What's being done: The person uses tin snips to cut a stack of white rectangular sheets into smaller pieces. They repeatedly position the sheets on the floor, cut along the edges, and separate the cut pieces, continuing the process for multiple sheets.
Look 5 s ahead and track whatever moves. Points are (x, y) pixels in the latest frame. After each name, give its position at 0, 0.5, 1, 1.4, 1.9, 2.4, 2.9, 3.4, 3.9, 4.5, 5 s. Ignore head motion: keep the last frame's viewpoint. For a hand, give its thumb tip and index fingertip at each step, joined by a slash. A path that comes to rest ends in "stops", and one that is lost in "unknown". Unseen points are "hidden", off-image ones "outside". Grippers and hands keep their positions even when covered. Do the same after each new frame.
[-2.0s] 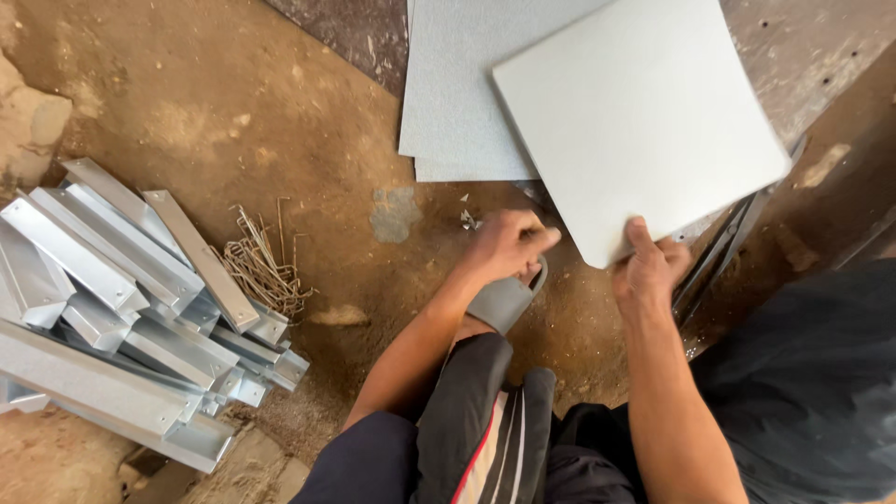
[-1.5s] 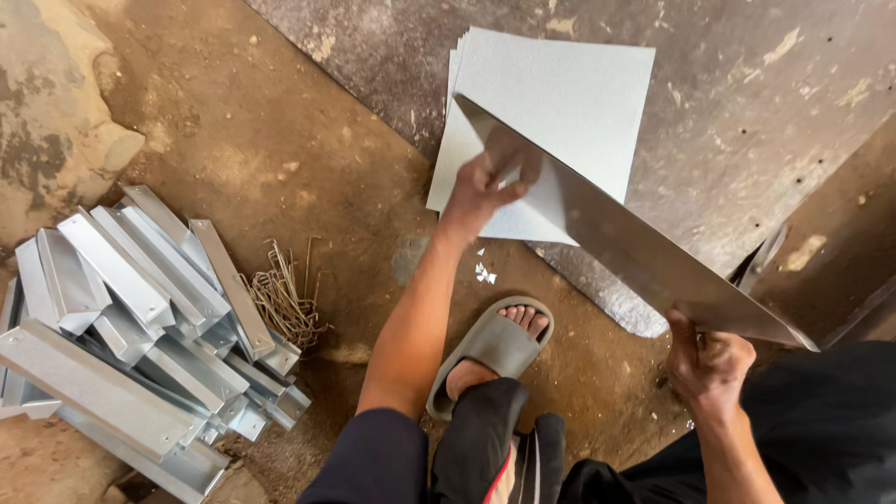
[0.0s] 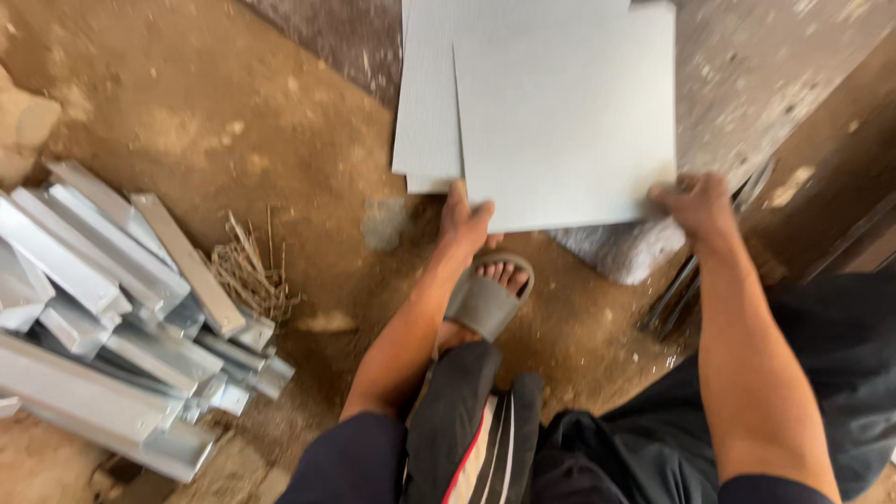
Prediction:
square white metal sheets: (567, 119) (564, 158) (567, 152) (569, 153) (564, 155) (563, 152) (569, 162) (579, 161) (581, 164) stops
long dark tin snips: (696, 266) (713, 236) (714, 234) (725, 241) (720, 224) (725, 216) (755, 297) (568, 299) (552, 282) (550, 278) (694, 248)
left hand: (493, 196)/(479, 185) (495, 235)/(467, 194) (493, 223)/(469, 209) (489, 217)/(470, 206) (486, 217)/(478, 202) (484, 219)/(476, 207) (474, 230)/(473, 222) (483, 222)/(473, 205) (484, 223)/(465, 209) (484, 221)/(465, 208) (454, 232)/(441, 226)
right hand: (644, 182)/(664, 170) (650, 270)/(693, 276) (648, 270)/(668, 281) (684, 263)/(693, 292) (628, 225)/(658, 260) (643, 220)/(658, 239) (683, 301)/(677, 301) (583, 343)/(577, 339) (556, 313)/(558, 314) (553, 314)/(588, 335) (652, 299)/(662, 346)

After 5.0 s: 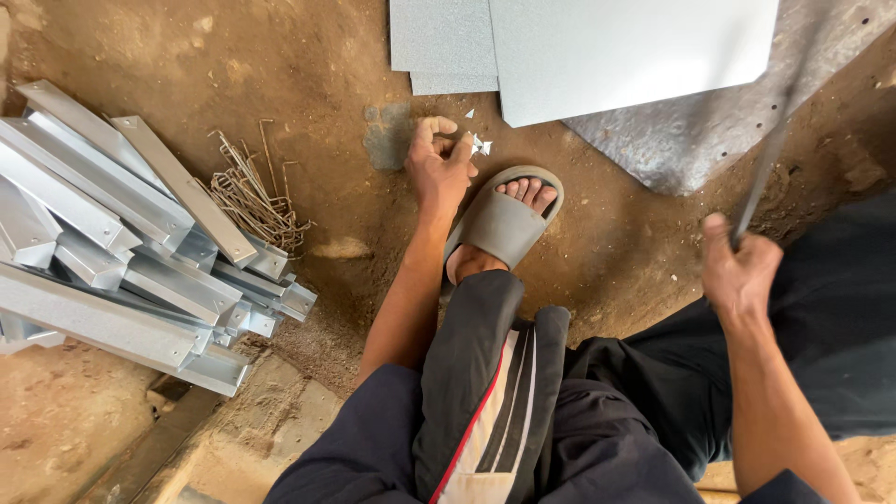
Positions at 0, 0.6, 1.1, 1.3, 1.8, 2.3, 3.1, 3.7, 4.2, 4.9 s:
square white metal sheets: (630, 42) (624, 13) (782, 59) outside outside hidden hidden hidden hidden hidden
square white metal sheets: (441, 38) (441, 38) (441, 38) (441, 38) (441, 38) (441, 38) outside outside outside (608, 7)
long dark tin snips: (773, 140) (840, 136) stops
left hand: (467, 136)/(453, 130) (517, 106)/(489, 80) (606, 196)/(620, 172) (601, 232)/(618, 200) (584, 225)/(596, 198) (398, 48)/(376, 18) outside (419, 1)/(435, 4) (472, 27)/(476, 14) (430, 28)/(433, 33)
right hand: (706, 207)/(711, 261) (643, 143)/(634, 149) (807, 176)/(827, 185) outside unknown

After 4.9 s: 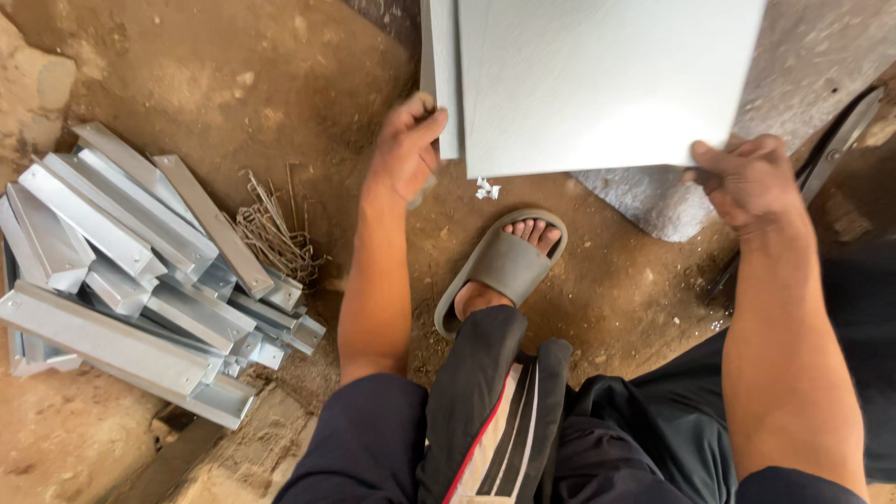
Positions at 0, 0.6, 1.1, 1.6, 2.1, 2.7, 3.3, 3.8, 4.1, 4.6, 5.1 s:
square white metal sheets: (605, 77) (594, 60) (747, 110) (703, 142) (692, 156) (609, 63) (601, 95) (595, 103) (594, 105) (612, 110) (621, 103)
long dark tin snips: (819, 168) (819, 168) (819, 168) (819, 168) (819, 168) (819, 168) (800, 193) (793, 192) (804, 214) (659, 215) (584, 238)
left hand: (448, 89)/(449, 94) (521, 127)/(518, 97) (546, 112)/(536, 107) (549, 120)/(543, 102) (547, 122)/(536, 107) (533, 135)/(488, 103) (500, 169)/(473, 126) (512, 187)/(486, 141) (504, 186)/(485, 153) (506, 174)/(507, 163) (513, 170)/(495, 150)
right hand: (685, 133)/(687, 145) (715, 100)/(762, 60) (770, 132)/(834, 92) (680, 156)/(698, 145) (652, 152)/(679, 146) (670, 98)/(696, 92) (738, 220)/(807, 211) (721, 230)/(739, 250) (769, 232)/(759, 236) (653, 287)/(640, 290) (595, 280)/(593, 284)

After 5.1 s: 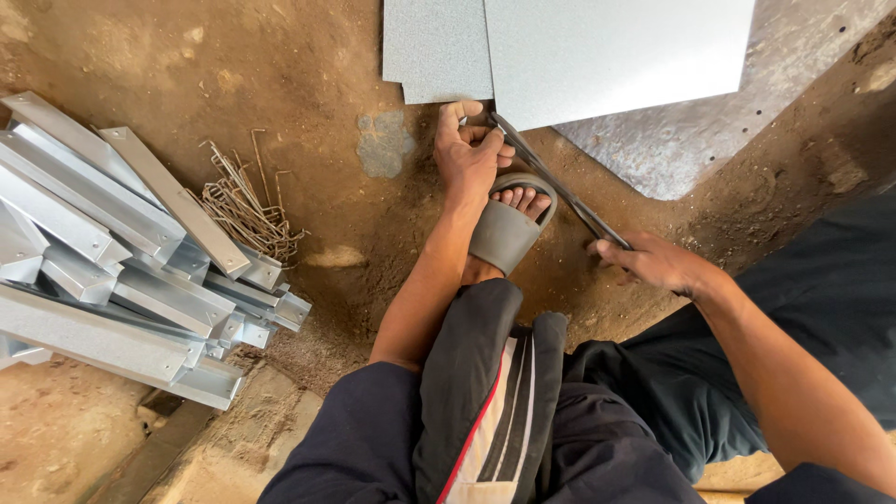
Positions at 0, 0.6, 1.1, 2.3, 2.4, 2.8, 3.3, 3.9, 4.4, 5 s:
square white metal sheets: (616, 45) (619, 45) (635, 16) (639, 124) (633, 39) (667, 108) (654, 30) (602, 29) (594, 39) (597, 48)
long dark tin snips: (574, 199) (568, 191) (776, 177) (816, 137) (816, 137) (816, 137) (816, 137) (816, 137) (816, 137) (806, 146)
right hand: (585, 242)/(583, 246) (585, 231)/(628, 254) (697, 229)/(701, 238) (698, 194)/(695, 159) (743, 171)/(724, 148) (746, 77)/(758, 59) (710, 60)/(728, 63) (680, 71)/(747, 39) (636, 124)/(737, 13) (741, 148)/(815, 133)

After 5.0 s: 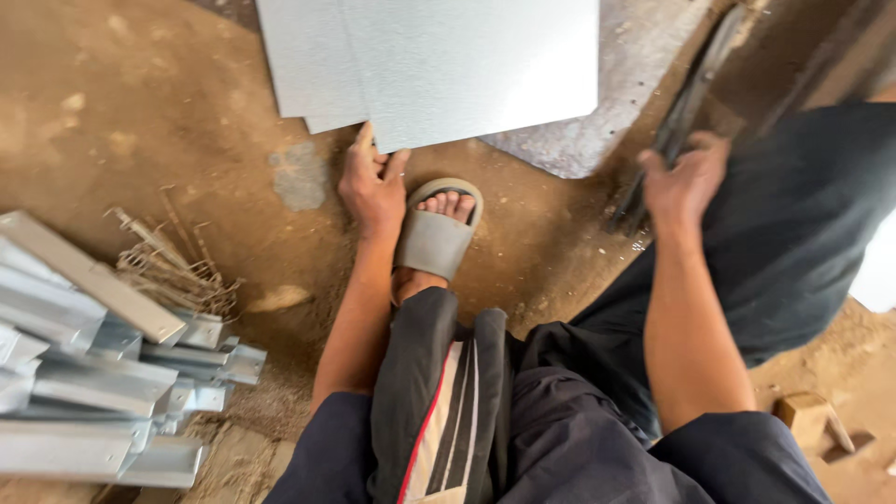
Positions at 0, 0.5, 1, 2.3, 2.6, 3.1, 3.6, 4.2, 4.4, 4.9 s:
square white metal sheets: (476, 56) (473, 43) (481, 48) (505, 45) (510, 55) (507, 35) outside (583, 92) (552, 117) (555, 101)
long dark tin snips: (686, 112) (671, 110) (681, 135) (484, 190) (533, 178) (674, 97) stops
left hand: (411, 133)/(367, 95) (401, 143)/(360, 110) (378, 141)/(379, 135) (405, 139)/(380, 129) (377, 158)/(361, 153) (417, 127)/(385, 105) (423, 89)/(399, 63) (415, 72)/(396, 54) (402, 65)/(390, 61) (407, 55)/(391, 49)
right hand: (629, 125)/(686, 101) (626, 142)/(634, 146) (592, 197)/(583, 219) (487, 222)/(528, 242) (537, 221)/(567, 247) (565, 157)/(575, 146) (579, 94)/(595, 112) (594, 67)/(603, 60) (566, 71)/(580, 52) (571, 41)/(568, 44)

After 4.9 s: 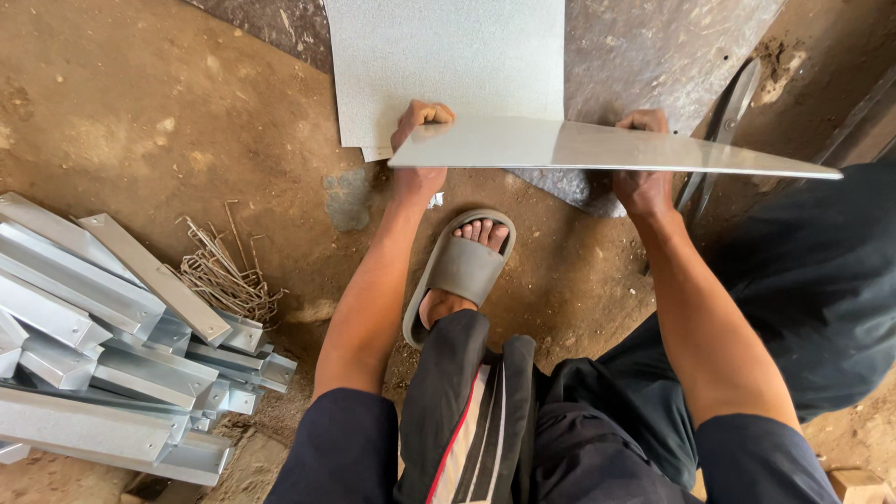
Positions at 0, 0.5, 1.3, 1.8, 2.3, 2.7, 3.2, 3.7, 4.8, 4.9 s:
square white metal sheets: (595, 147) (525, 73) (527, 97) (531, 100) (541, 95) (547, 98) (549, 93) (551, 100) (597, 69) (611, 57)
long dark tin snips: (711, 157) (711, 157) (702, 160) (721, 187) (553, 244) (537, 235) (533, 229) (522, 224) (684, 163) (684, 163)
left hand: (463, 101)/(450, 96) (453, 134)/(421, 117) (465, 183)/(426, 146) (442, 184)/(434, 171) (447, 179)/(445, 163) (455, 181)/(439, 162) (457, 178)/(436, 167) (452, 176)/(432, 170) (482, 166)/(475, 163) (465, 146)/(452, 134)
right hand: (613, 96)/(611, 98) (600, 117)/(608, 109) (652, 199)/(682, 220) (688, 212)/(681, 210) (587, 285)/(584, 283) (549, 265)/(554, 268) (539, 248)/(571, 280) (534, 257)/(582, 276) (598, 132)/(615, 163) (614, 134)/(637, 170)

